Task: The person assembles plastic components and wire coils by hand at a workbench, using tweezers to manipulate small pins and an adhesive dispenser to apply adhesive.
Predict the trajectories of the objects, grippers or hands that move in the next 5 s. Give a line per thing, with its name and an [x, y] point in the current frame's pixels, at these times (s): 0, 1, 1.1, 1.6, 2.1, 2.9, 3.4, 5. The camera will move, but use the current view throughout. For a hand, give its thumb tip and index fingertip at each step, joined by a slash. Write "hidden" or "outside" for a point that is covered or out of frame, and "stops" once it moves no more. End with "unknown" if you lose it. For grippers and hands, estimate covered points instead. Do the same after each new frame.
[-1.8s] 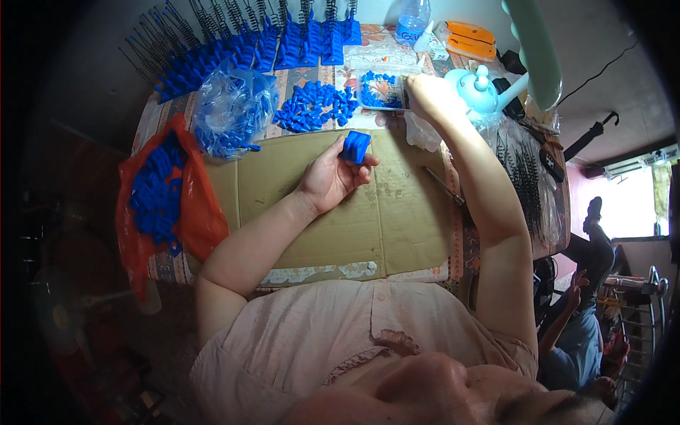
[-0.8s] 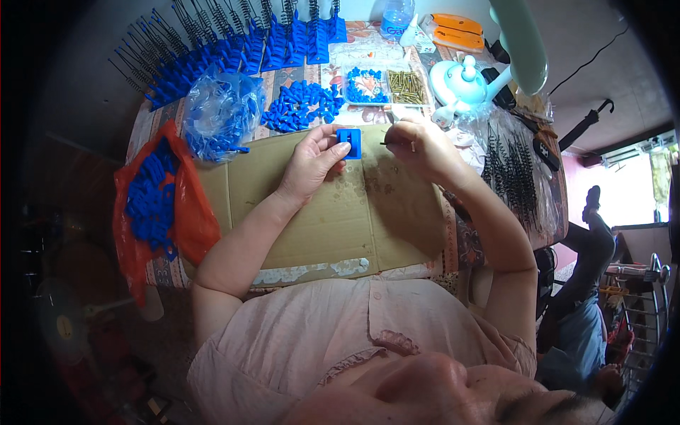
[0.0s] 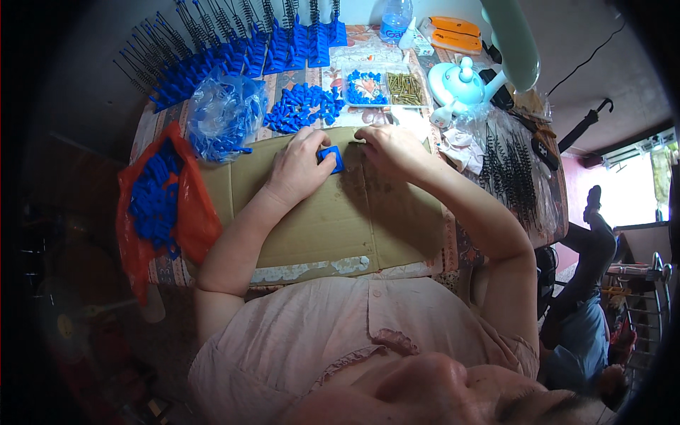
black wire coil: hidden hidden hidden hidden hidden [391, 178] [338, 131] [320, 114]
small white glue bottle: hidden [442, 115] [442, 115] [442, 115] [442, 115] [442, 115] [442, 115] [396, 184]
left hand: [330, 154]/[323, 146] [352, 171]/[357, 149] stops
right hand: [368, 147]/[366, 141] [494, 183]/[500, 181] [497, 180]/[501, 178] [507, 174]/[510, 169] [531, 163]/[533, 161] [408, 166]/[406, 152] [450, 128]/[457, 116] [407, 197]/[393, 177]

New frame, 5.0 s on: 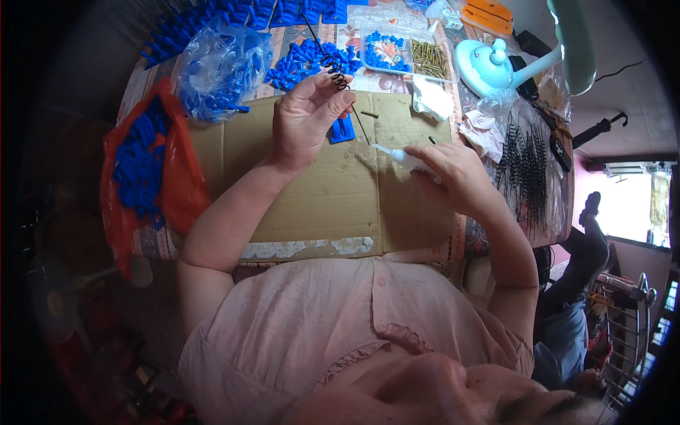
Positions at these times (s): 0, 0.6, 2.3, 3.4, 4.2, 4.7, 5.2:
black wire coil: [335, 72] [337, 73] [313, 67] [313, 67] [309, 66] stops
small white glue bottle: [412, 160] [409, 160] [423, 163] [427, 161] [435, 154] [429, 159] [419, 161]
left hand: [346, 98]/[346, 82] [347, 98]/[347, 84] [321, 75]/[330, 69] [319, 77]/[333, 65] [321, 72]/[325, 69] [317, 72]/[318, 73] [324, 76]/[322, 76]
right hand: [422, 176]/[410, 152] [418, 176]/[409, 152] [423, 177]/[415, 150] [426, 174]/[420, 149] [435, 163]/[431, 141] [430, 170]/[426, 149] [419, 174]/[416, 151]

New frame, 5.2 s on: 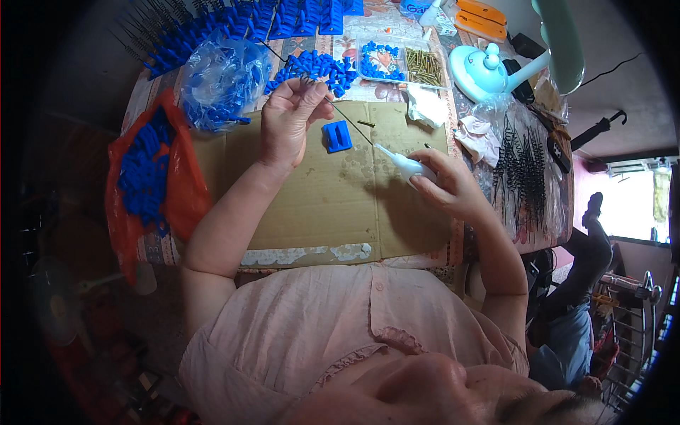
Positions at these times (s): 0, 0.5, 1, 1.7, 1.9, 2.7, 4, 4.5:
small white glue bottle: [415, 169] [420, 168] [443, 158] [421, 166] stops
right hand: [416, 182]/[412, 159] [422, 180]/[417, 159] [444, 167]/[443, 145] [421, 178]/[418, 158] stops

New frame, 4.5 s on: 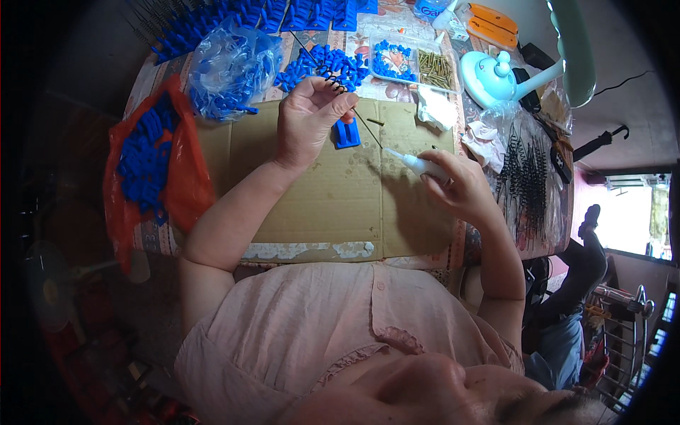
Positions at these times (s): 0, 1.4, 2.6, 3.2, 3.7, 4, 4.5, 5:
black wire coil: [330, 79] [335, 51] [460, 146] [469, 154] [518, 144] [516, 141] [514, 163] [515, 182]
small white glue bottle: [426, 167] [470, 106] stops
tiny blue plastic cap: hidden hidden hidden hidden [392, 146] [402, 154] [404, 162] [405, 163]
left hand: [350, 99]/[342, 92] [356, 74]/[355, 61] [386, 63]/[390, 64] [407, 70]/[403, 70] [385, 143]/[390, 141] [393, 150]/[399, 153] [395, 160]/[402, 157] [394, 161]/[404, 157]
right hand: [429, 180]/[425, 159] [477, 118]/[485, 105] [425, 151]/[427, 144] [431, 151]/[432, 145] [461, 146]/[455, 142] [459, 146]/[454, 143] [442, 160]/[445, 155] [437, 171]/[443, 161]

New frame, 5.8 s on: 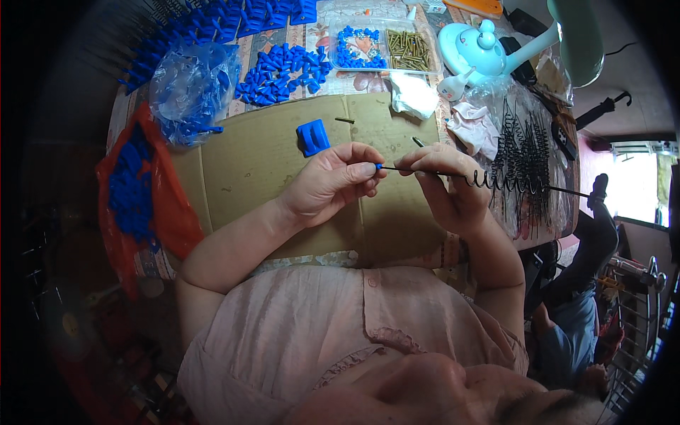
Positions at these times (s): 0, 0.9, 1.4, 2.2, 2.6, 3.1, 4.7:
right hand: [422, 168]/[416, 164] [421, 169]/[415, 164] [411, 174]/[415, 165] [410, 175]/[410, 169] [424, 170]/[429, 160] [414, 174]/[415, 166] [413, 171]/[421, 166]

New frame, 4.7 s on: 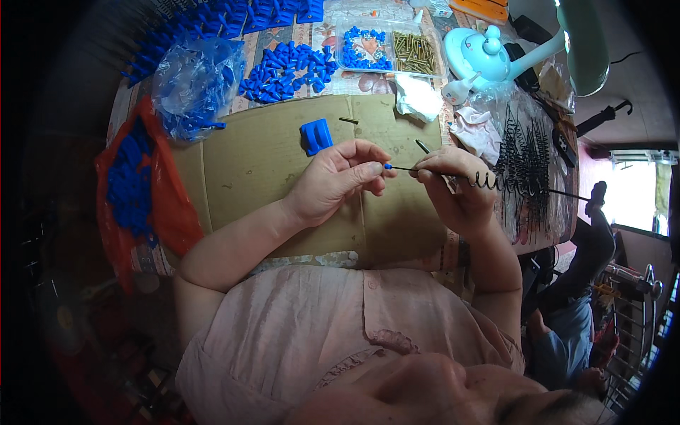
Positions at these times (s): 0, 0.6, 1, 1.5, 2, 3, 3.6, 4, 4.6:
black wire coil: [501, 183] [445, 147] [450, 144] [449, 142] stops
tiny blue plastic cap: [387, 167] [397, 165] stops
right hand: [416, 174]/[424, 169] [413, 166]/[417, 163] [412, 160]/[420, 162] [414, 159]/[419, 158] stops

